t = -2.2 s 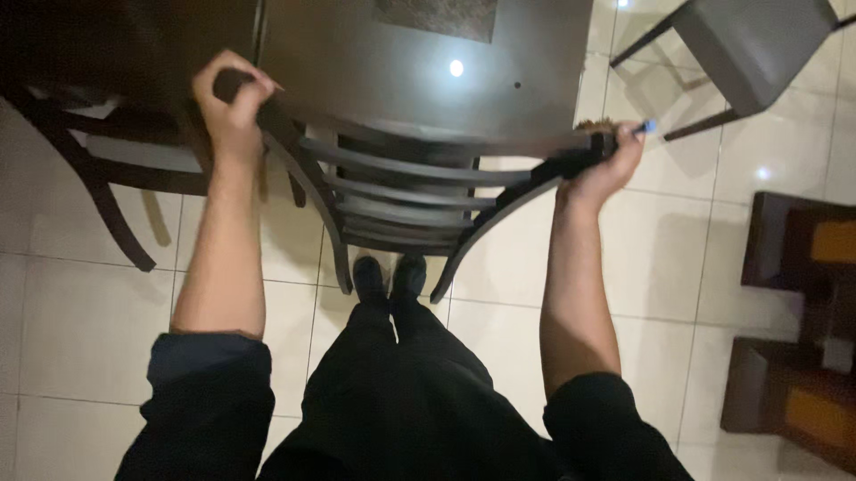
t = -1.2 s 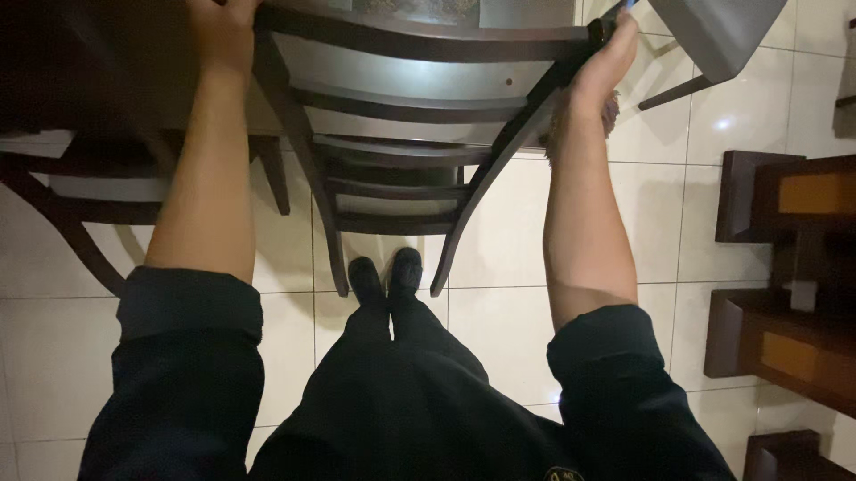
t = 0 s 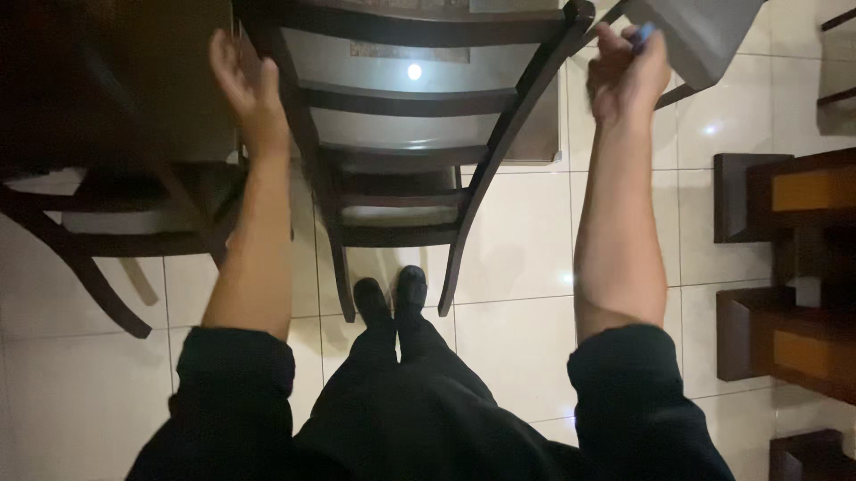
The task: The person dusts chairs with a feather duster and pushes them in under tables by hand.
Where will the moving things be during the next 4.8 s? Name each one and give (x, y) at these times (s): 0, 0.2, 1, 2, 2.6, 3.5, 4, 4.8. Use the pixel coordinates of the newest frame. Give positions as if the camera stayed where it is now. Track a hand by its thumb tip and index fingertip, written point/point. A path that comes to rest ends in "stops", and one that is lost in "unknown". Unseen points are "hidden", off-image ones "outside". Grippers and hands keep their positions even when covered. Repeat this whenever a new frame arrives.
brown feather duster with blue handle: (637, 47) (663, 34) (447, 72) (428, 103) (447, 143) (500, 63) (494, 206) (536, 221)
left hand: (273, 66)/(220, 34) (311, 91)/(247, 53) (350, 222)/(316, 203) (338, 314)/(320, 295) (345, 356)/(333, 336) (439, 324)/(422, 308) (461, 344)/(445, 329) (520, 351)/(506, 333)
right hand: (654, 29)/(629, 30) (600, 99)/(640, 67) (504, 136)/(494, 118) (492, 157)/(480, 144) (532, 189)/(517, 171) (574, 99)/(562, 82) (557, 170)/(551, 163) (606, 196)/(597, 193)

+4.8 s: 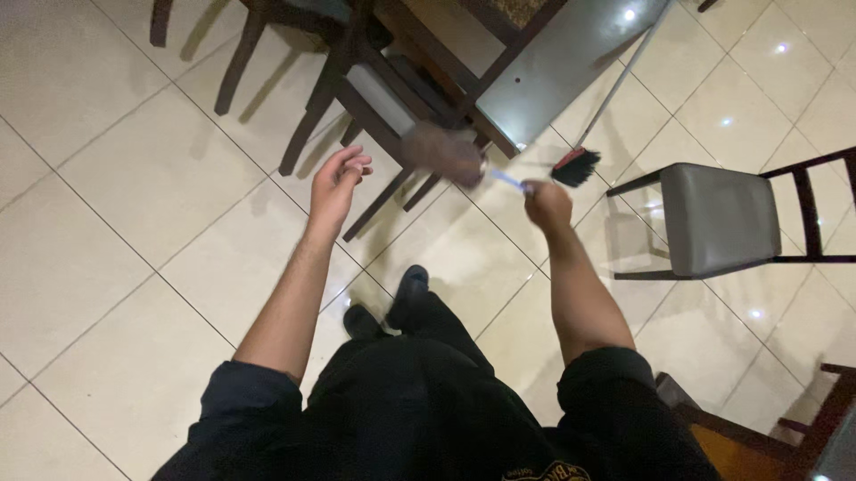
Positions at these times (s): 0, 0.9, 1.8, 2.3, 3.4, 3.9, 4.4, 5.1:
brown feather duster with blue handle: (465, 163) (468, 88) outside (412, 141) outside (390, 114) (406, 114) (459, 55)
left hand: (356, 168)/(361, 149) (398, 147)/(394, 129) (388, 153)/(382, 139) (361, 147)/(357, 131) (318, 158)/(315, 142) (314, 164)/(312, 148) (325, 156)/(323, 138) (395, 131)/(392, 114)
right hand: (528, 190)/(524, 185) (544, 116)/(541, 108) (536, 45)/(528, 44) (471, 150)/(470, 149) (461, 19)/(461, 22) (446, 100)/(451, 103) (465, 132)/(464, 137) (521, 106)/(522, 118)

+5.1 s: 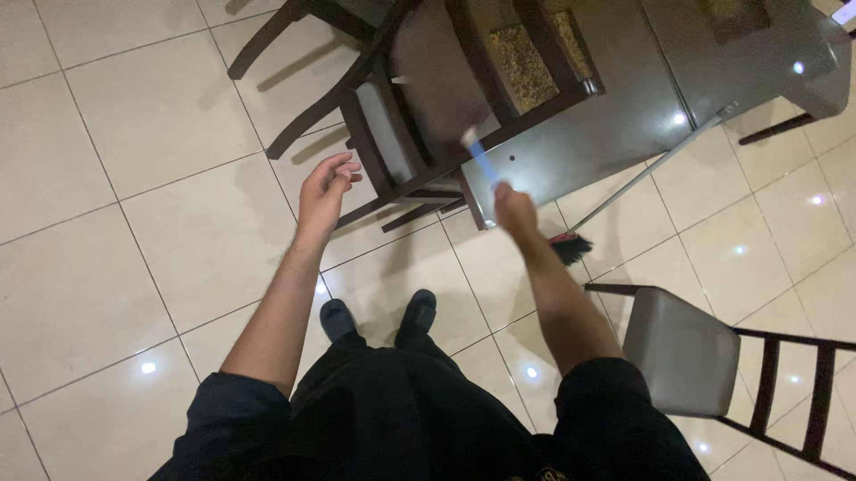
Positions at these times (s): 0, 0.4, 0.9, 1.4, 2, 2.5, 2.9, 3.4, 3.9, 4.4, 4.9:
brown feather duster with blue handle: (457, 114) (471, 68) (410, 195) (458, 115) (524, 112) (420, 228) (550, 171) (467, 168) (388, 242) (366, 109) (367, 61)
left hand: (344, 173)/(349, 155) (368, 172)/(369, 155) (370, 192)/(370, 173) (355, 202)/(354, 186) (362, 220)/(365, 203) (357, 241)/(361, 226) (363, 248)/(368, 232) (329, 258)/(334, 242) (313, 251)/(318, 234) (308, 236)/(306, 218) (309, 233)/(303, 216)
right hand: (501, 185)/(500, 195) (527, 137)/(525, 143) (474, 220)/(473, 219) (483, 193)/(481, 198) (539, 206)/(533, 204) (484, 264)/(483, 268) (547, 255)/(543, 253) (505, 243)/(511, 237) (449, 264)/(451, 263) (421, 143)/(420, 140) (410, 104)/(411, 102)

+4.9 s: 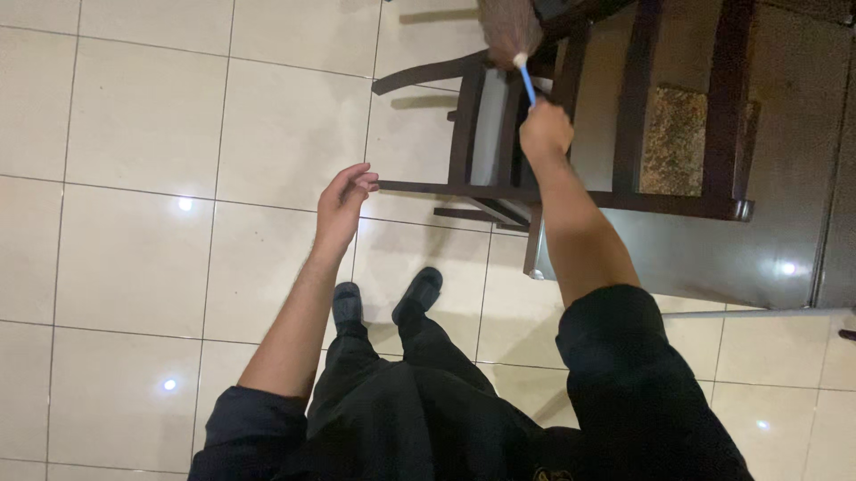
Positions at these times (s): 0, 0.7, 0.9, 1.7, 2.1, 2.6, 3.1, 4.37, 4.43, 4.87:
brown feather duster with blue handle: (516, 47) (681, 58) (613, 62) (613, 156) (444, 255) (616, 245) (584, 233) (470, 235) (462, 240) (619, 220)
left hand: (364, 184)/(367, 165) (399, 172)/(409, 153) (387, 175)/(398, 158) (368, 202)/(383, 185) (391, 231)/(407, 216) (416, 257)/(430, 244) (421, 284)/(434, 265) (378, 303)/(391, 285) (375, 302)/(388, 284) (370, 292)/(384, 276)
right hand: (532, 112)/(534, 110) (650, 113)/(647, 110) (586, 145)/(583, 144) (584, 259)/(585, 252) (485, 310)/(484, 310) (552, 333)/(566, 321) (578, 330)/(577, 326) (495, 304)/(492, 304) (496, 302)/(494, 302) (576, 295)/(572, 290)

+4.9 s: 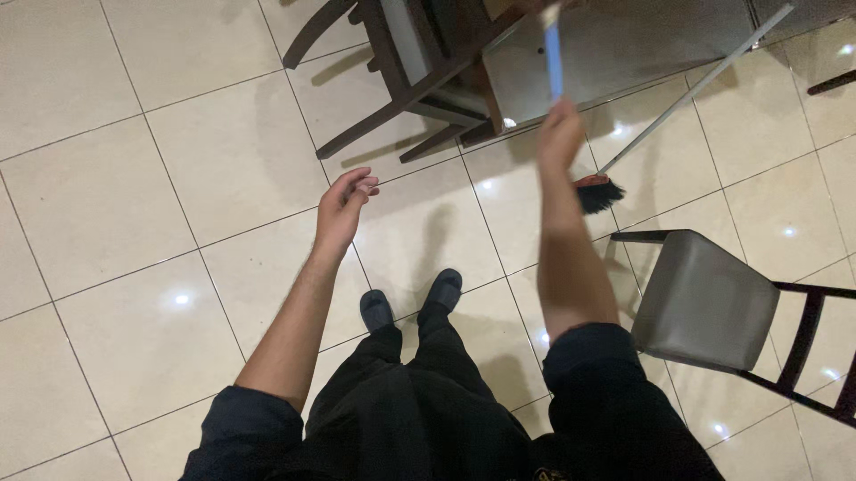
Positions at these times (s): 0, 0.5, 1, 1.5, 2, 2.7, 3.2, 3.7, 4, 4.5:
brown feather duster with blue handle: (550, 16) (510, 30) (432, 108) outside outside (466, 14) (434, 77) outside (412, 87) (481, 23)
left hand: (363, 189)/(368, 171) (353, 191)/(360, 172) (359, 183)/(363, 165) (374, 180)/(374, 162) (386, 183)/(387, 164) (390, 186)/(390, 164) (390, 148)/(393, 129) (345, 118)/(352, 101) (340, 110)/(347, 95) (404, 117)/(413, 104)
right hand: (548, 112)/(544, 113) (539, 118)/(532, 124) (476, 168)/(477, 164) (535, 65)/(531, 65) (525, 56)/(518, 56) (514, 90)/(508, 88) (476, 145)/(475, 140) (503, 55)/(502, 57) (449, 159)/(447, 157) (511, 137)/(513, 130)

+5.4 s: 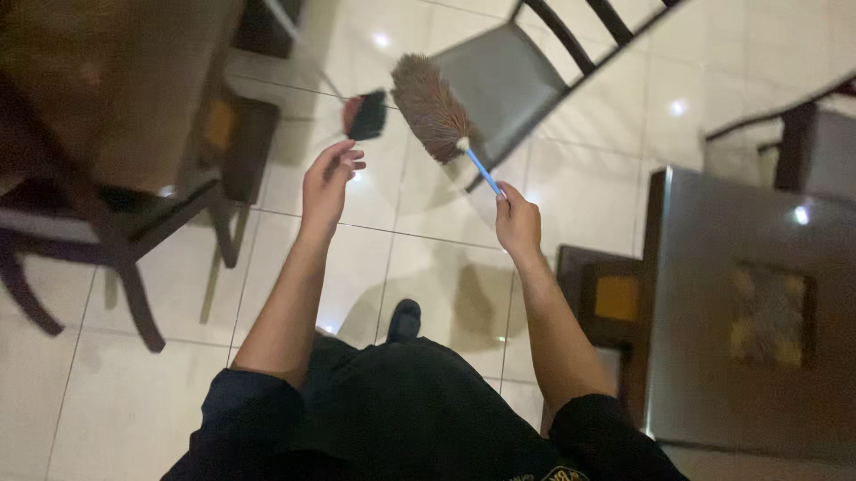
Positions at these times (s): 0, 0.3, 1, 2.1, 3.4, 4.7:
brown feather duster with blue handle: (445, 127) (532, 187) (597, 187) (747, 111) outside outside
left hand: (349, 164)/(353, 146) (442, 158)/(451, 143) (541, 86)/(556, 78) (675, 55)/(685, 45) outside outside
right hand: (499, 196)/(498, 185) (563, 227)/(554, 221) (640, 170)/(636, 171) (791, 90)/(779, 93) outside outside

